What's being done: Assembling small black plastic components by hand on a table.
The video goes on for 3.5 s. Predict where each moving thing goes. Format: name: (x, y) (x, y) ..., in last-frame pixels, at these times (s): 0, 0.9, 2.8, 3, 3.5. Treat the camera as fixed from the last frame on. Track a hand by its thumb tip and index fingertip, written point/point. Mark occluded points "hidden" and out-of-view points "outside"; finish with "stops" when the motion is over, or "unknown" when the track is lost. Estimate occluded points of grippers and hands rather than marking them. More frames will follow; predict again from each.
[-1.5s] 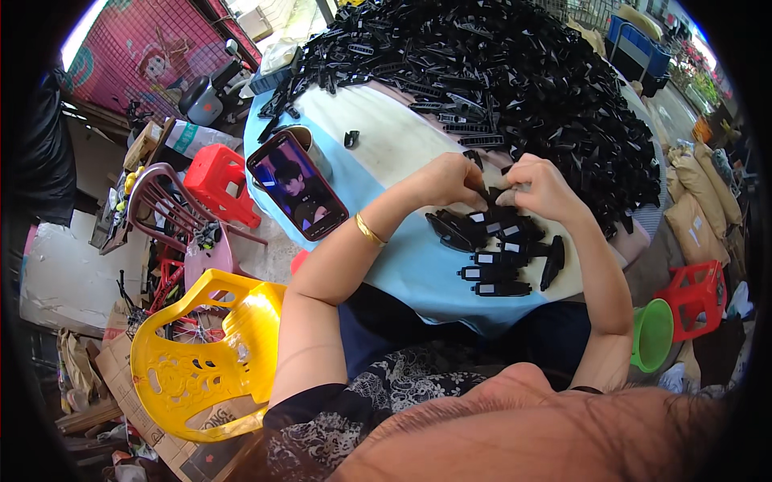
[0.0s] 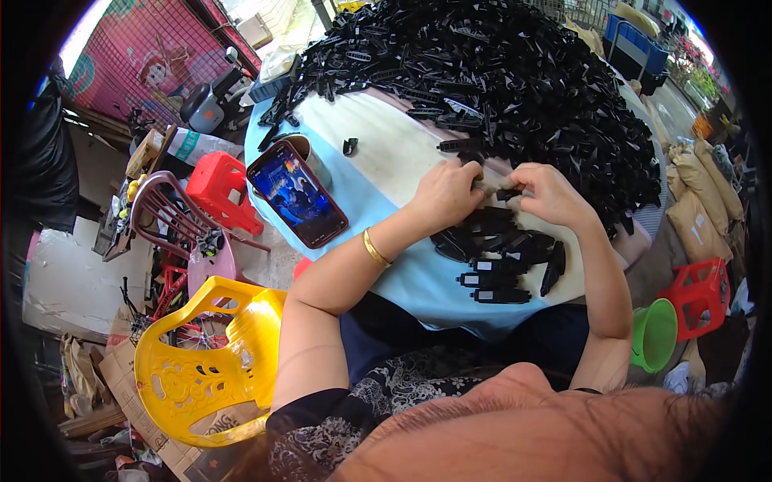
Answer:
black plastic clip: (509, 193) (492, 193) (489, 201) stops
right hand: (518, 202)/(510, 187) (504, 195)/(507, 187) (516, 181)/(508, 171) (512, 183)/(502, 175) (517, 186)/(504, 178)

